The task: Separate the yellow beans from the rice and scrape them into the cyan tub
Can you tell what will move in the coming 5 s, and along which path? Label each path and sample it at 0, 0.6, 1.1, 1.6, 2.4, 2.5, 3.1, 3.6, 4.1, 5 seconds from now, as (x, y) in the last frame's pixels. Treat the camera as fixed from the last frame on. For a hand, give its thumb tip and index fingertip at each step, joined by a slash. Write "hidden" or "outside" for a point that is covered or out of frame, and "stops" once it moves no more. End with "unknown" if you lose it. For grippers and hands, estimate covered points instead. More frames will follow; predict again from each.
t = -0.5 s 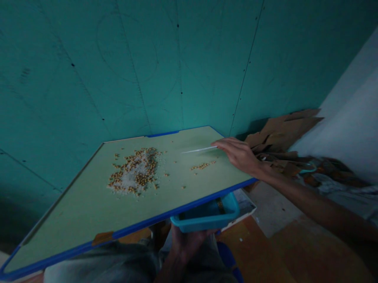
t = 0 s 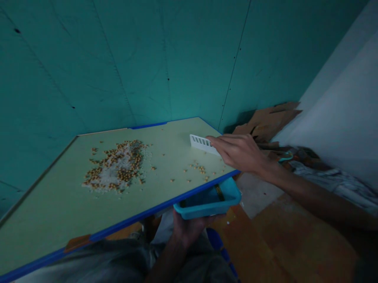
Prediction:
white slotted plastic scraper: (205, 145) (198, 155) (184, 169) (168, 185) (101, 242) (89, 253) (43, 197) (121, 143) (150, 140) (154, 147)
cyan plastic tub: (207, 200) (202, 205) (180, 218) (179, 219) (138, 243) (135, 245) (115, 258) (155, 240) (144, 240) (147, 239)
yellow beans: (201, 169) (203, 174) (186, 183) (155, 200) (73, 263) (53, 276) hidden hidden hidden (134, 181)
left hand: (179, 193)/(198, 182) (174, 199)/(192, 187) (148, 213)/(170, 196) (144, 215)/(169, 197) (102, 245)/(132, 221) (99, 247)/(129, 224) (67, 269)/(111, 239) (124, 243)/(146, 227) (112, 248)/(132, 230) (114, 243)/(138, 223)
right hand: (218, 148)/(207, 142) (208, 153)/(201, 149) (197, 165)/(184, 159) (187, 183)/(166, 178) (141, 239)/(114, 231) (132, 246)/(102, 238) (46, 178)/(34, 173) (122, 128)/(119, 127) (146, 123)/(144, 124) (145, 131)/(145, 133)

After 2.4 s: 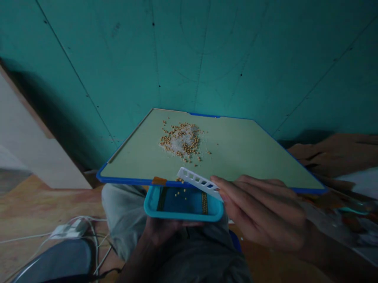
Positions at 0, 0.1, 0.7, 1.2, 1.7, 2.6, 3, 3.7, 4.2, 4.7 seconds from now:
white slotted plastic scraper: (200, 183) (194, 186) (167, 139) (197, 121) (218, 126) (218, 133) (217, 135) (207, 140) (201, 143) (200, 145)
cyan plastic tub: (184, 203) (182, 203) (171, 204) (198, 208) (187, 204) (187, 205) (188, 205) (190, 206) stops
yellow beans: (181, 187) (172, 188) hidden hidden hidden (194, 155) (195, 156) (193, 159) (191, 161) (190, 164)
left hand: (159, 191)/(184, 185) (158, 191)/(182, 186) (144, 194)/(172, 190) (175, 197)/(194, 194) (164, 197)/(181, 191) (164, 195)/(185, 189) (165, 195)/(185, 191) (170, 197)/(187, 194) stops
right hand: (227, 195)/(213, 180) (222, 197)/(208, 180) (175, 127)/(165, 122) (205, 108)/(200, 108) (222, 110)/(217, 111) (218, 117)/(214, 118) (216, 118)/(213, 120) (207, 123)/(203, 125) (203, 125)/(198, 127) (200, 127)/(195, 128)

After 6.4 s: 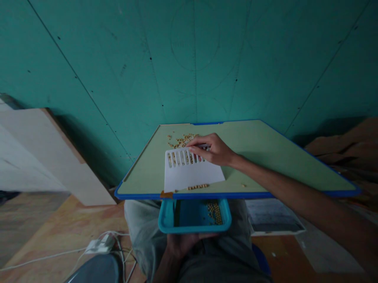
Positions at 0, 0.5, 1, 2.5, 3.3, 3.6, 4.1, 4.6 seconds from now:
white slotted plastic scraper: (193, 169) (190, 172) (189, 174) (199, 166) (234, 163) (197, 134) (209, 138) (211, 145)
cyan plastic tub: (195, 215) (195, 216) (194, 216) hidden (214, 219) (201, 215) (196, 211) (197, 212)
yellow beans: (198, 187) (199, 192) (202, 195) hidden hidden (203, 164) (200, 163) (198, 167)
right hand: (190, 150)/(186, 151) (188, 154)/(185, 155) (187, 155)/(184, 157) (212, 153)/(203, 150) (255, 155)/(241, 148) (199, 117)/(196, 120) (207, 122)/(205, 124) (205, 129)/(204, 131)

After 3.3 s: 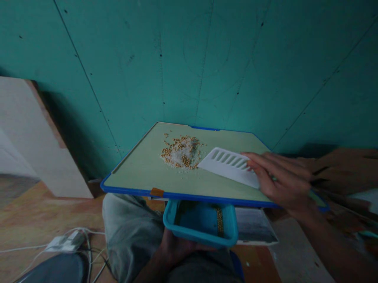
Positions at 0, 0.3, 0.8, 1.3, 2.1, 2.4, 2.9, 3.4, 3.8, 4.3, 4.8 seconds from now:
white slotted plastic scraper: (230, 167) (196, 136) (207, 142) (208, 149) (207, 153) (202, 149) (199, 153) (195, 157) (192, 157) (189, 161) (187, 165)
cyan plastic tub: (200, 222) (188, 216) (183, 212) stops
yellow beans: hidden (198, 165) (195, 165) (193, 168) (191, 174) (190, 171) (187, 173) (185, 176) (185, 177) (184, 180) (183, 184)
left hand: (180, 208)/(202, 206) (168, 206)/(186, 200) (160, 204)/(180, 198) (161, 204)/(181, 197) stops
right hand: (250, 162)/(239, 155) (201, 120)/(198, 122) (208, 126)/(205, 127) (205, 132)/(203, 134) (203, 134)/(202, 136) (201, 132)/(199, 134) (197, 136)/(194, 138) (193, 138)/(190, 140) (190, 140)/(186, 141) (188, 143)/(184, 144) (185, 145)/(181, 146)

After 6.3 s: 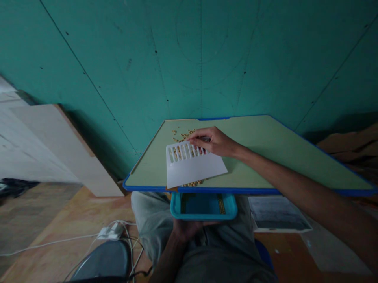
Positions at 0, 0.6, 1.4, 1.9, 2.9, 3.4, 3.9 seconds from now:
white slotted plastic scraper: (194, 164) (193, 162) (192, 165) (191, 166) (191, 169) (190, 170) (190, 172)
yellow beans: (193, 184) (195, 182) (197, 183) (198, 184) (205, 184) (208, 184) (212, 185)
right hand: (189, 143)/(186, 144) (189, 142)/(186, 144) (188, 145)/(185, 146) (188, 145)/(184, 147) (187, 146)/(183, 148) (186, 148)/(183, 151) (185, 150)/(182, 153)

